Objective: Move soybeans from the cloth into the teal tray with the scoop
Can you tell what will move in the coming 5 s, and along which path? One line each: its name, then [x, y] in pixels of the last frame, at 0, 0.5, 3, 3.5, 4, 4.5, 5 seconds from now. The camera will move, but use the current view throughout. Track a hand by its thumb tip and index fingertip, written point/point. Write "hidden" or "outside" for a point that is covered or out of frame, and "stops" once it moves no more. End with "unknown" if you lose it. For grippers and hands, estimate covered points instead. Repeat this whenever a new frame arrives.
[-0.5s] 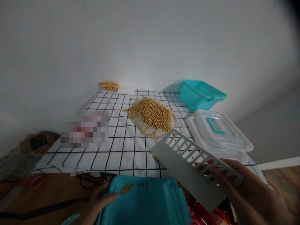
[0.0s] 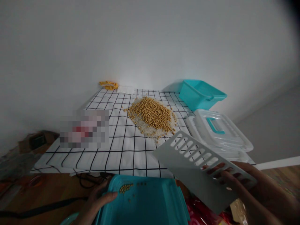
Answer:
grey slotted plastic scoop: [202, 169] [196, 163] [192, 173] [194, 165] [197, 158] [200, 157] [200, 155]
left hand: [116, 186]/[118, 185] [117, 188]/[120, 181] [116, 188]/[119, 182] [118, 189]/[122, 180] stops
right hand: [220, 169]/[213, 170] [210, 161]/[205, 157] [208, 169]/[203, 166] unknown

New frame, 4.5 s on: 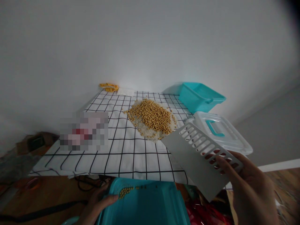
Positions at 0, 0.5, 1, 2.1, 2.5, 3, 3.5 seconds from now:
grey slotted plastic scoop: [200, 158] [200, 156] [198, 152] [195, 155] stops
right hand: [215, 155]/[212, 152] [214, 153]/[212, 152] [213, 150]/[210, 149] [209, 153]/[207, 151] [207, 155]/[206, 153] [209, 153]/[208, 153] [207, 153]/[204, 152]

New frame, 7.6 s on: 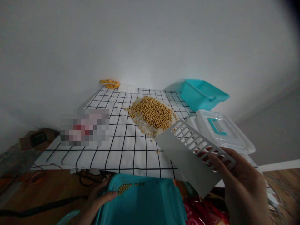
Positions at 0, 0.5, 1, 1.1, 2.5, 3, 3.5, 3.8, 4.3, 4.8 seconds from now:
grey slotted plastic scoop: [194, 156] [188, 154] [182, 158] [180, 162] [186, 153] [190, 151] [188, 156] [180, 168] [181, 153] [185, 151]
teal plastic tray: hidden hidden [140, 202] [140, 202] [141, 194] [140, 194] [140, 195] stops
right hand: [209, 151]/[205, 151] [202, 151]/[200, 149] [196, 155]/[194, 154] [194, 158]/[192, 158] [200, 147]/[198, 145] [203, 149]/[202, 144] [202, 154]/[200, 149] [196, 161]/[192, 158] [195, 145]/[193, 145] [199, 145]/[197, 145]

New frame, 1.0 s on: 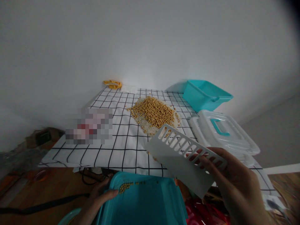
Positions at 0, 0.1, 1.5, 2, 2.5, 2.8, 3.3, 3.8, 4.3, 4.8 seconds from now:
grey slotted plastic scoop: [185, 158] [182, 162] [188, 153] [193, 151] [191, 156] [183, 167] [183, 153] [187, 151] [193, 159] [180, 162]
teal plastic tray: [142, 201] [143, 201] [143, 193] [143, 193] [142, 194] stops
right hand: [198, 155]/[196, 154] [197, 157]/[194, 158] [203, 147]/[201, 145] [206, 149]/[205, 145] [204, 154]/[202, 149] [199, 161]/[194, 158] [198, 145]/[195, 145] [201, 145]/[200, 145] [206, 157]/[205, 152] [195, 157]/[193, 157]

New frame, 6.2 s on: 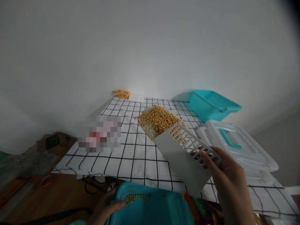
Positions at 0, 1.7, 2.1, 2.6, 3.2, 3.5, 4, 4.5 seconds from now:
grey slotted plastic scoop: [187, 156] [182, 153] [182, 150] [176, 144] [172, 143] [170, 148] [166, 153] [163, 165]
teal plastic tray: hidden hidden [145, 207] [146, 208] [143, 208] [142, 209] [137, 211] [139, 212]
right hand: [200, 151]/[199, 150] [194, 149]/[192, 147] [193, 145]/[192, 145] [187, 141]/[187, 139] [182, 139]/[181, 138] [181, 147]/[181, 144] [177, 152]/[176, 149] [176, 163]/[173, 163]

